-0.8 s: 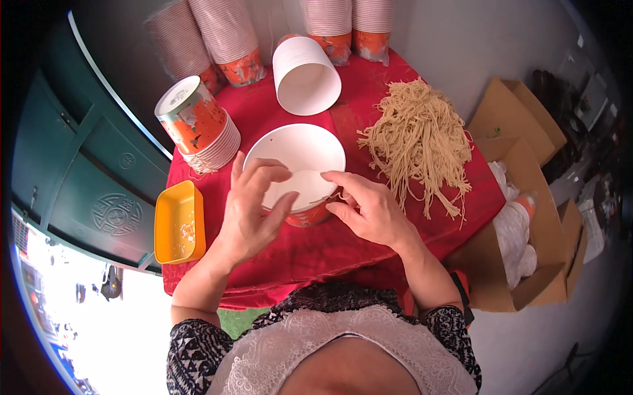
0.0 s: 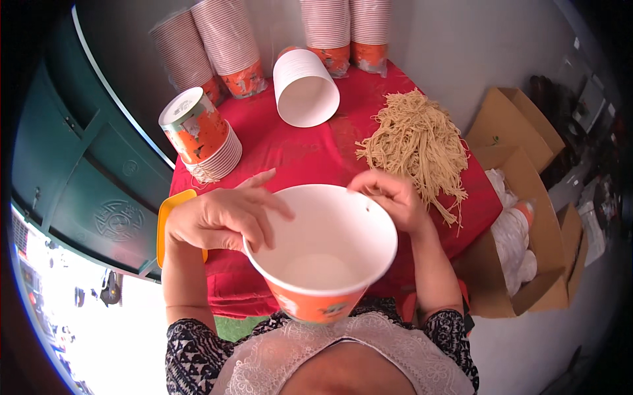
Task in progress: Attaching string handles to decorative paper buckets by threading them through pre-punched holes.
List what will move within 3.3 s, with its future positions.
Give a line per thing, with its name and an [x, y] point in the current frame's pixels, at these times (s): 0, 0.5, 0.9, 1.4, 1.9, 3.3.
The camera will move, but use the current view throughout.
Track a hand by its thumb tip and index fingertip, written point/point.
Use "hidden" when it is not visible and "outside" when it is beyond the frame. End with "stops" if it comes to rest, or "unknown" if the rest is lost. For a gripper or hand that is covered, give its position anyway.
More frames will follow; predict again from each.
orange paper bucket with white interior: [320, 251] [296, 183] stops
tan string handle: hidden [356, 161] [358, 178] [356, 182] [350, 181] [334, 180]
left hand: [249, 254]/[248, 256] [306, 221]/[305, 214] [320, 229]/[319, 215] [369, 257]/[360, 244] [344, 251]/[338, 248] [310, 210]/[324, 195]
right hand: [368, 204]/[360, 201] [418, 183]/[406, 180] [436, 197]/[415, 187] [435, 198]/[410, 193] [350, 244]/[350, 230] [339, 221]/[347, 223]

